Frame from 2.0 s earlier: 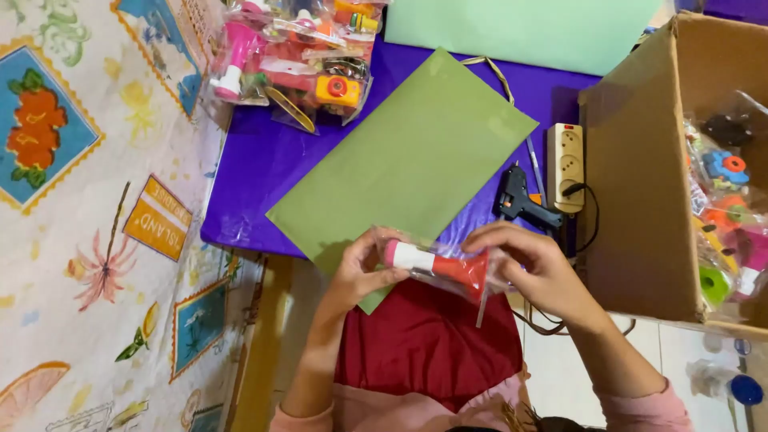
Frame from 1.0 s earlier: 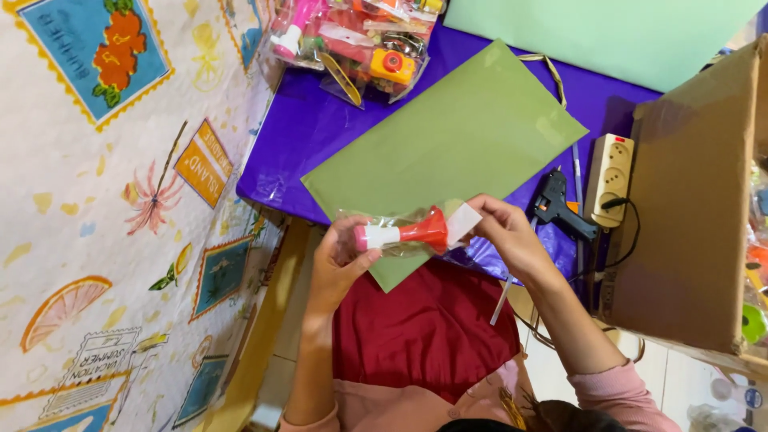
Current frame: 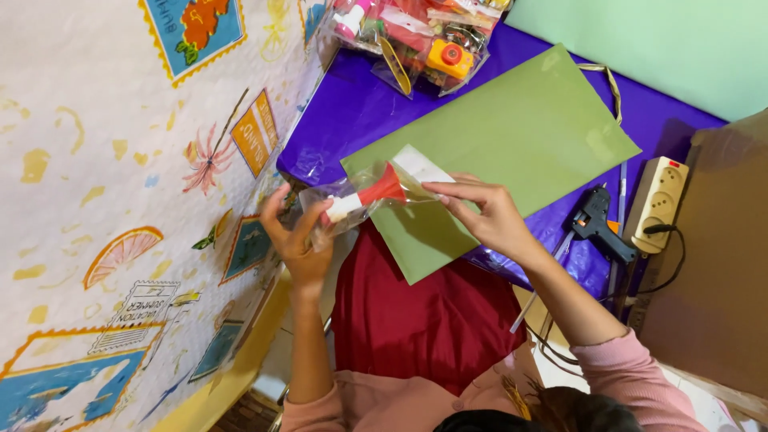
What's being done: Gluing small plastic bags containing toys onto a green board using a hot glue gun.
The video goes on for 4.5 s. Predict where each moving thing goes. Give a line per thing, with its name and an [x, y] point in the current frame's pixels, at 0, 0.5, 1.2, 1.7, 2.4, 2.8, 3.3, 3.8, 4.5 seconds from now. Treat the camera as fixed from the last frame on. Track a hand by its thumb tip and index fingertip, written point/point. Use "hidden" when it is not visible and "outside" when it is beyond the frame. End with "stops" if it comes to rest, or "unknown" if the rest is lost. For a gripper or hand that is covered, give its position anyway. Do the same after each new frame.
bagged red and white toy horn: [370, 196] [349, 189] [351, 181] [365, 176] [326, 183] [324, 181] [324, 178] [334, 184] [332, 185]
left hand: [332, 209]/[331, 201] [292, 218]/[313, 200] [383, 191]/[376, 174] [380, 191]/[363, 151] [374, 195]/[364, 154] [374, 195]/[360, 161] [375, 197]/[359, 168] [376, 183]/[372, 176] [373, 174]/[373, 171]
right hand: [444, 202]/[429, 187] [402, 204]/[385, 175] [402, 202]/[382, 177] [406, 206]/[389, 175] [406, 200]/[389, 175] [404, 196]/[382, 165] [406, 189]/[385, 174] [409, 189]/[388, 174] [449, 182]/[424, 143]

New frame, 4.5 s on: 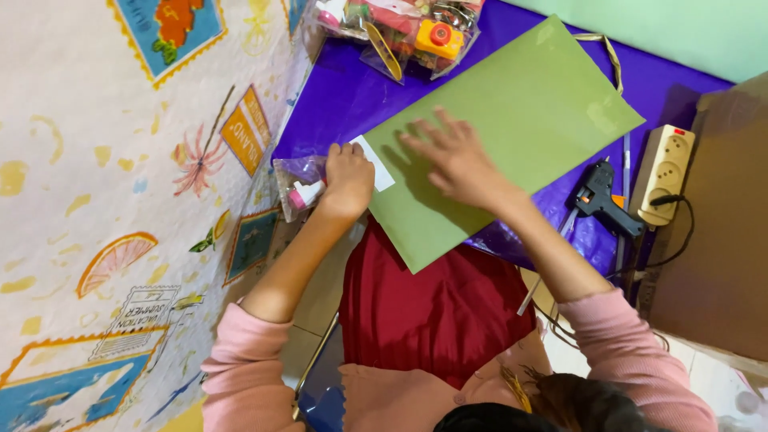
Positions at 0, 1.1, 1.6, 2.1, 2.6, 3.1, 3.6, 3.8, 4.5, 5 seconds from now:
bagged red and white toy horn: [318, 182] [340, 237] [358, 259] [348, 259] [348, 260] [346, 262] [345, 265] [355, 262] [365, 253] [363, 253]
black hot glue gun: [596, 194] [594, 193] [590, 194] [505, 204] [495, 202] [485, 207] [438, 218] [433, 215] [427, 198] [430, 198]
left hand: [359, 169]/[359, 166] [380, 232]/[381, 206] [418, 278]/[403, 224] [405, 265]/[399, 224] [401, 265]/[400, 232] [401, 270]/[401, 232] [409, 260]/[399, 231] [414, 262]/[397, 228] [414, 258]/[411, 236] [408, 253]/[412, 238]
right hand: [434, 174]/[405, 135] [604, 219]/[621, 186] [585, 223]/[602, 193] [502, 232]/[506, 203] [492, 231]/[495, 206] [480, 236]/[475, 215] [422, 232]/[424, 215] [418, 223]/[411, 220] [414, 214]/[416, 202] [416, 216]/[418, 206]

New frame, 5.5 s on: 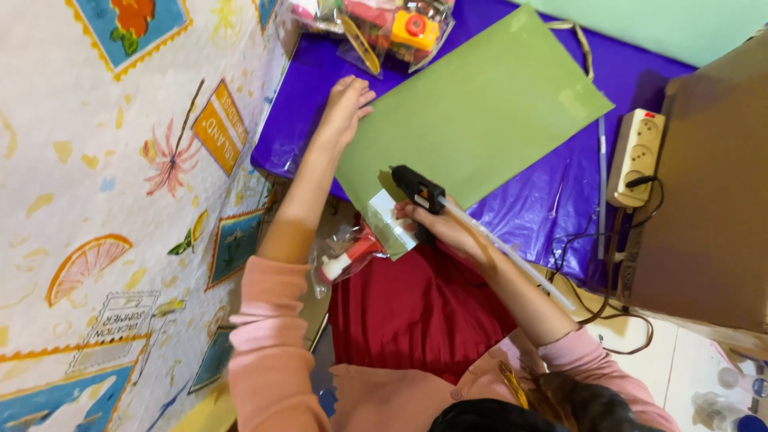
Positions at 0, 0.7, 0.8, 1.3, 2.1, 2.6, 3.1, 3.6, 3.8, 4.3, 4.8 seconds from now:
bagged red and white toy horn: [362, 246] [371, 237] [373, 236] [369, 245] [364, 246] [331, 252] [332, 252] [340, 250] [341, 248] [343, 242] [345, 239]
black hot glue gun: [419, 190] [420, 191] [421, 192] [421, 192] [420, 194] [417, 197] [427, 200] [439, 202] [434, 204] [428, 202] [421, 196]
bagged yellow toy skateboard: [360, 44] [360, 44] [363, 43] [352, 10] [364, 71] stops
left hand: [363, 82]/[360, 76] [348, 49]/[354, 65] [344, 46]/[362, 57] [335, 4]/[355, 4] [393, 79]/[392, 76] [396, 240]/[380, 223] [391, 243]/[387, 218] [378, 246]/[384, 223] [385, 249]/[384, 223] [388, 247]/[385, 213] [391, 246]/[383, 212]
right hand: [411, 210]/[401, 197] [413, 209]/[404, 195] [413, 209]/[404, 195] [414, 211]/[405, 194] [413, 211]/[404, 198] [401, 210]/[397, 206] [411, 209]/[406, 205] [427, 213]/[427, 219] [426, 212]/[426, 226] [421, 214]/[419, 224] [417, 207]/[418, 219]

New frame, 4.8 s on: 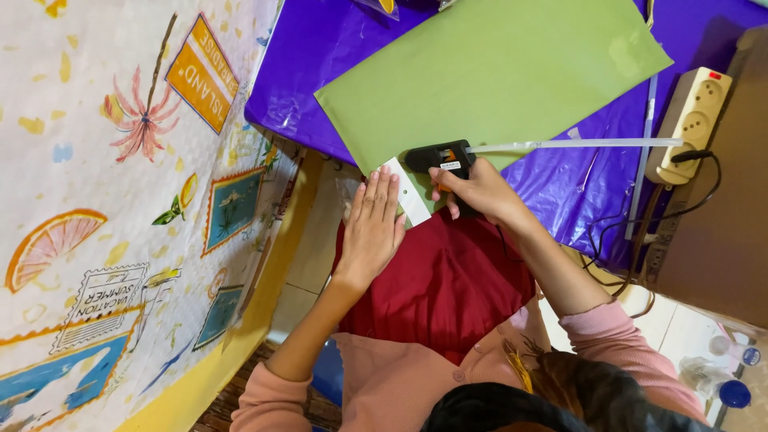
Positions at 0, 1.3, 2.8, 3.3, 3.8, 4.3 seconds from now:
bagged red and white toy horn: [353, 204] [354, 202] [408, 205] [410, 201] stops
right hand: [435, 172]/[435, 185] [426, 180]/[438, 205] [431, 184]/[445, 208] [433, 184]/[448, 209] stops

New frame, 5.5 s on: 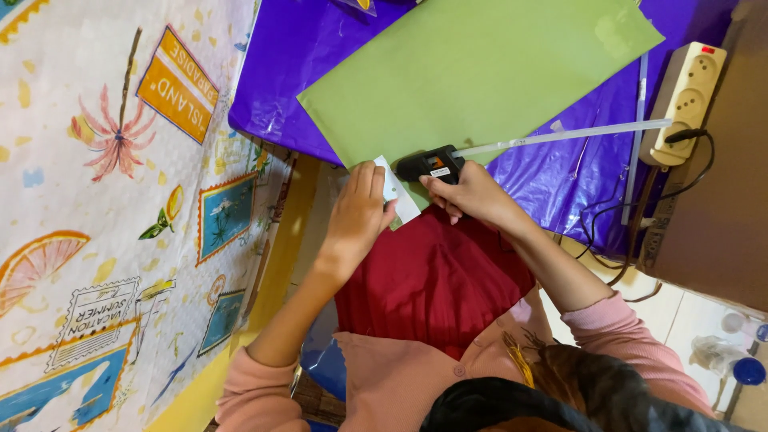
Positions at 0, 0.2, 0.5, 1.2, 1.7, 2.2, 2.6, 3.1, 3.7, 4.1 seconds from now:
black hot glue gun: [431, 166] [431, 167] [432, 166] [431, 166] [433, 170] [431, 173] [432, 173] [445, 171] stops
left hand: [394, 198]/[382, 167] [393, 197]/[381, 170] [397, 195]/[383, 168] [394, 191]/[383, 171] [393, 192]/[386, 175] [391, 193]/[384, 178] [393, 189]/[387, 178] [396, 183]/[392, 179] stops
right hand: [423, 186]/[442, 210] [424, 186]/[443, 211] [424, 188]/[445, 211] [423, 186]/[440, 210] [425, 189]/[440, 212] [424, 190]/[438, 214] [429, 192]/[439, 210] [440, 190]/[447, 207] stops

